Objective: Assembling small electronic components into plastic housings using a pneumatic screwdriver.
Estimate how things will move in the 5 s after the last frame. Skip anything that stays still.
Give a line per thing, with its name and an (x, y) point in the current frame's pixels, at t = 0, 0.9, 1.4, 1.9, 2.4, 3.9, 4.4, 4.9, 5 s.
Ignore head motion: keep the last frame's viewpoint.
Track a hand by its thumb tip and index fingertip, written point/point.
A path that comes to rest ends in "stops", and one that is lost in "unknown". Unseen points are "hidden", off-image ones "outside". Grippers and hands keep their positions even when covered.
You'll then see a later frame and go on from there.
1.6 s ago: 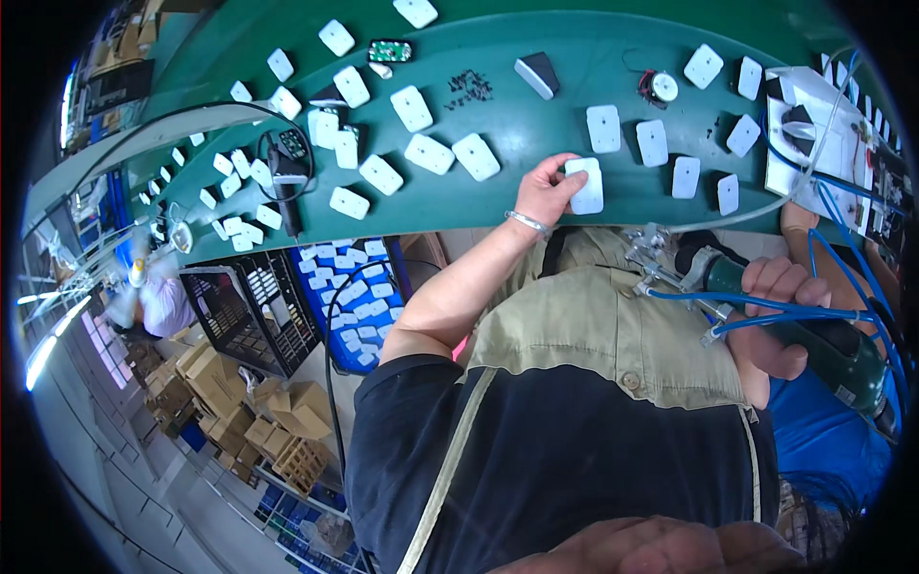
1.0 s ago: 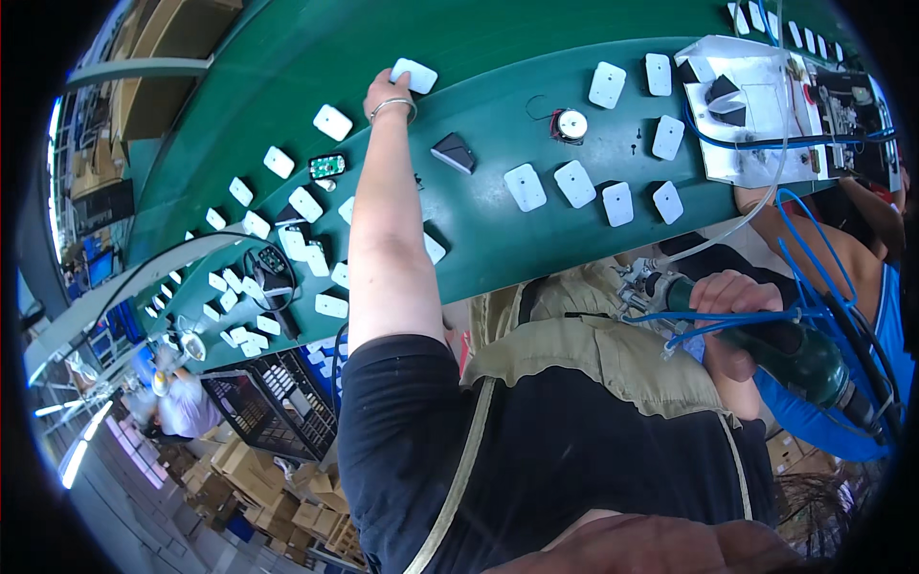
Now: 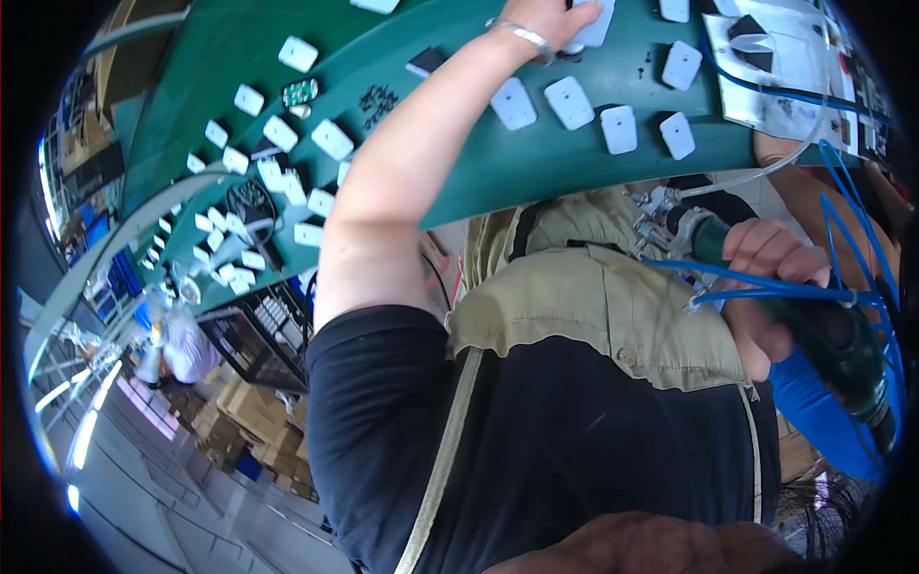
green pneumatic screwdriver: (790, 309) (647, 220) (640, 227) (666, 237) (665, 249) (653, 267) (732, 302) (765, 282) (764, 297)
white-faced plastic housing: (593, 20) (529, 193) (536, 194) (516, 188) (523, 189) (531, 187) (507, 150) (340, 22) (340, 22)
left hand: (605, 14)/outside (548, 187)/(539, 162) (552, 191)/(540, 165) (529, 177)/(521, 157) (540, 180)/(532, 159) (534, 179)/(534, 155) (503, 133)/(492, 110) outside outside
right hand: (766, 362)/(792, 278) (755, 363)/(710, 182) (732, 364)/(685, 213) (766, 374)/(739, 221) (752, 393)/(730, 243) (723, 406)/(718, 283) (742, 385)/(750, 276) (752, 379)/(777, 271) (751, 378)/(777, 270)

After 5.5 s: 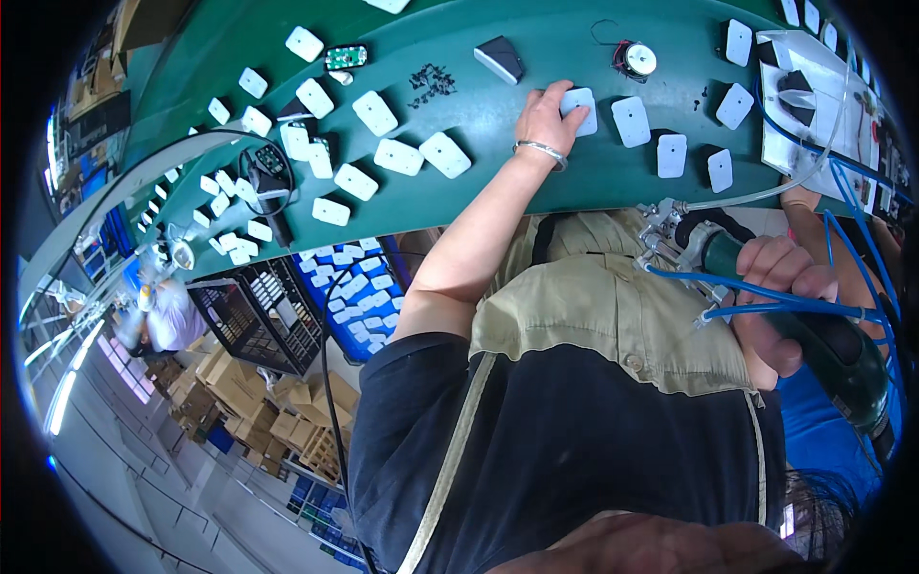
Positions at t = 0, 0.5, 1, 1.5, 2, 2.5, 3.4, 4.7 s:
green pneumatic screwdriver: (790, 304) (762, 276) (752, 279) (754, 273) (756, 281) (753, 287) (751, 278) (792, 247)
white-faced plastic housing: (579, 112) (585, 187) (573, 185) (544, 178) (562, 182) (576, 187) (557, 176) (534, 151)
left hand: (592, 113)/(570, 83) (595, 177)/(594, 157) (579, 176)/(576, 158) (548, 168)/(544, 149) (567, 174)/(562, 154) (582, 181)/(578, 159) (559, 169)/(553, 148) (534, 150)/(528, 129)
right hand: (786, 387)/(807, 291) (795, 403)/(816, 288) (805, 404)/(811, 288) (806, 373)/(795, 282) (814, 399)/(814, 284) (804, 406)/(800, 311) (818, 385)/(819, 279) (716, 267)/(742, 237)

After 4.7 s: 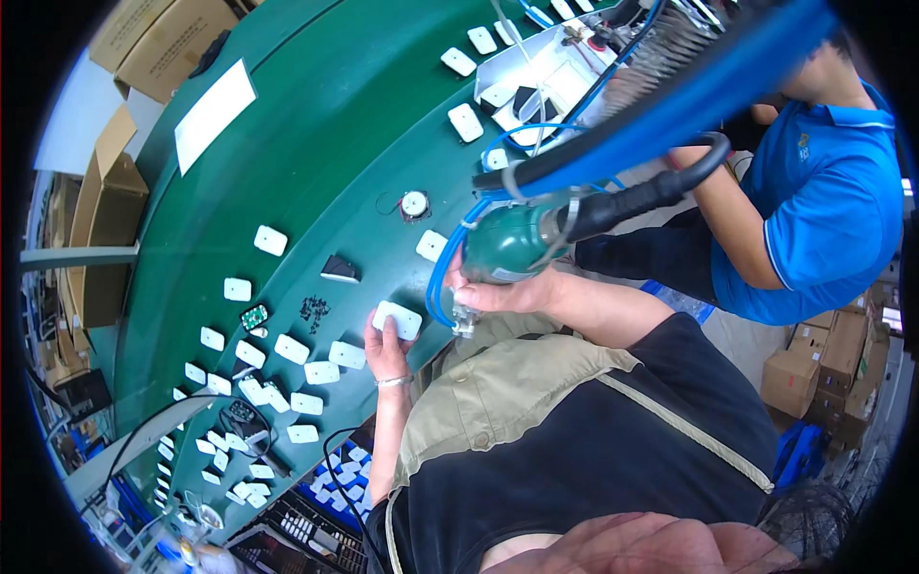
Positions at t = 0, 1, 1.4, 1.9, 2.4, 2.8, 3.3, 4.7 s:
green pneumatic screwdriver: (510, 241) (525, 251) (491, 273) (497, 279) (505, 270) (500, 281) (491, 276) (480, 267)
white-faced plastic housing: (398, 320) (408, 320) (415, 327) (417, 329) (419, 322) (424, 322) (401, 322) (401, 322)
left hand: (396, 320)/(388, 308) (407, 319)/(396, 306) (412, 321)/(404, 309) (415, 322)/(406, 310) (420, 317)/(412, 305) (428, 318)/(414, 305) (414, 311)/(393, 301) (444, 308)/(453, 308)
right hand: (461, 306)/(467, 276) (526, 261)/(481, 218) (534, 266)/(477, 226) (539, 269)/(487, 229) (541, 266)/(489, 206) (560, 282)/(488, 222) (564, 275)/(479, 223) (558, 261)/(466, 213)

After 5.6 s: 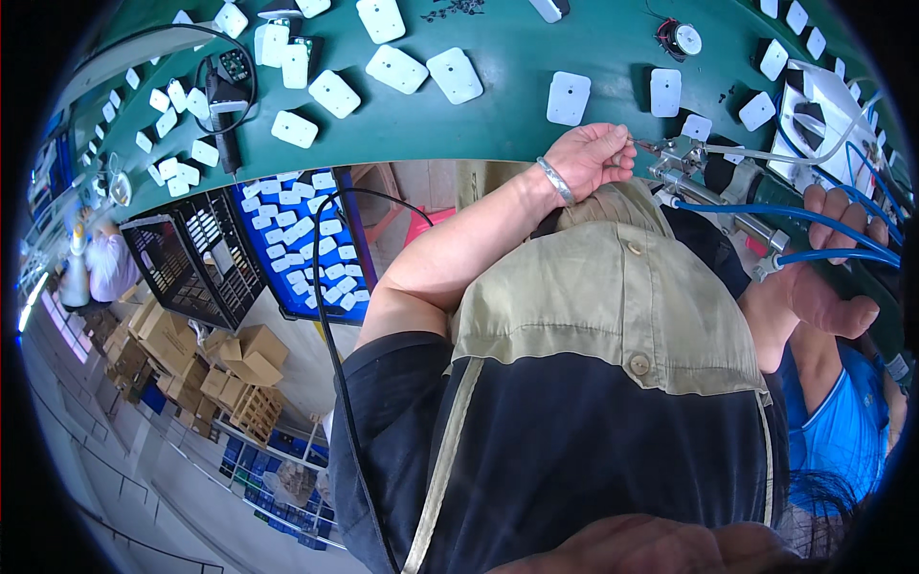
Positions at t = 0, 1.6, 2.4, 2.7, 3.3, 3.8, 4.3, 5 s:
green pneumatic screwdriver: (811, 227) (806, 230) (805, 234) (808, 238) (803, 241) (796, 249) (805, 256) (850, 287)
white-faced plastic housing: (567, 99) (601, 125) (612, 130) (619, 130) (591, 125) (618, 135) (595, 112) outside
left hand: (628, 129)/(636, 144) (604, 124)/(598, 97) (613, 127)/(611, 103) (626, 136)/(622, 99) (592, 126)/(586, 98) (618, 135)/(615, 107) (597, 113)/(594, 87) outside
right hand: (870, 349)/(885, 224) (864, 352)/(876, 242) (863, 358)/(873, 253) (860, 367)/(859, 274) (858, 362)/(862, 265) (850, 371)/(860, 266) (849, 364)/(848, 274) (842, 318)/(843, 263)

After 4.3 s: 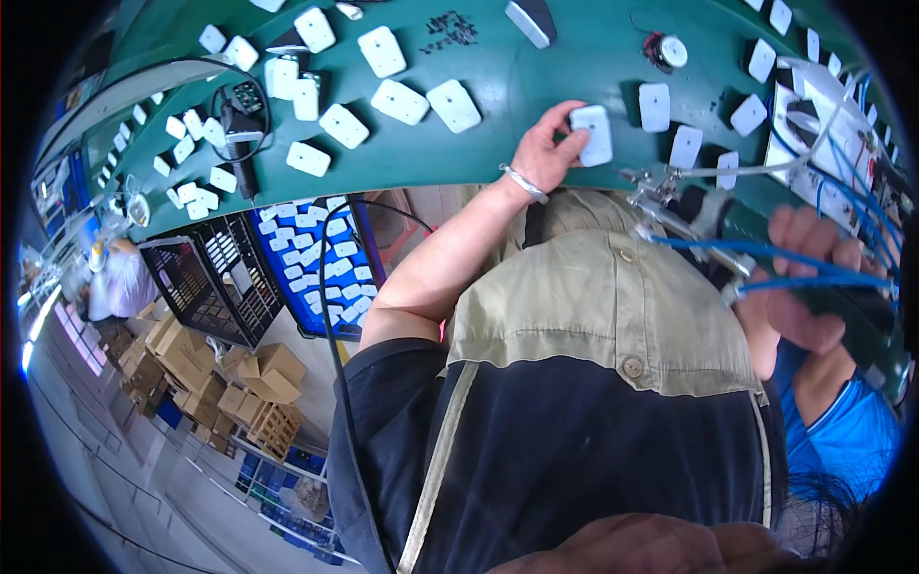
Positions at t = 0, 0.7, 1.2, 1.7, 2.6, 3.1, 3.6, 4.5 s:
green pneumatic screwdriver: (787, 261) (835, 288) (840, 289) (848, 293) (796, 225) (804, 228) stops
white-faced plastic housing: (590, 136) outside outside outside hidden hidden hidden hidden
white-faced plastic housing: hidden hidden outside (717, 19) (579, 180) (570, 157) (578, 162) (578, 163)
left hand: (593, 136)/(590, 111) outside outside outside (602, 171)/(598, 145) (583, 152)/(578, 129) (590, 156)/(586, 133) (595, 158)/(590, 135)
right hand: (835, 363)/(832, 275) (826, 319)/(829, 265) (812, 335)/(840, 281) (837, 345)/(853, 282) (862, 323)/(863, 217) (860, 301)/(856, 222) (860, 313)/(858, 230) (859, 318)/(863, 215)

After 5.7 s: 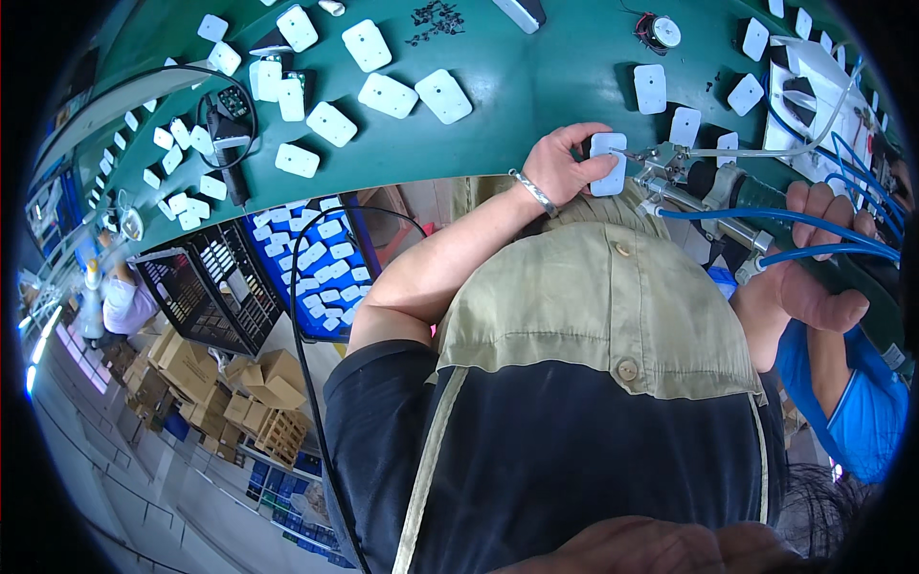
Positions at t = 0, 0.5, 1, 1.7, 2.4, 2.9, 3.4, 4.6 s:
green pneumatic screwdriver: (797, 227) (802, 229) (793, 246) (801, 244) (782, 255) (783, 254) (807, 263) (846, 282)
white-faced plastic housing: (607, 164) (566, 153) (594, 146) (564, 137) (599, 152) (601, 153) (580, 120) outside
left hand: (621, 164)/(616, 136) (582, 151)/(575, 126) (606, 141)/(600, 118) (577, 133)/(570, 113) (604, 145)/(602, 125) (607, 147)/(603, 125) (584, 115)/(579, 97) outside
right hand: (865, 341)/(863, 236) (866, 322)/(859, 234) (849, 367)/(860, 244) (855, 350)/(860, 238) (838, 374)/(845, 269) (838, 380)/(844, 278) (848, 362)/(840, 278) (828, 342)/(847, 280)

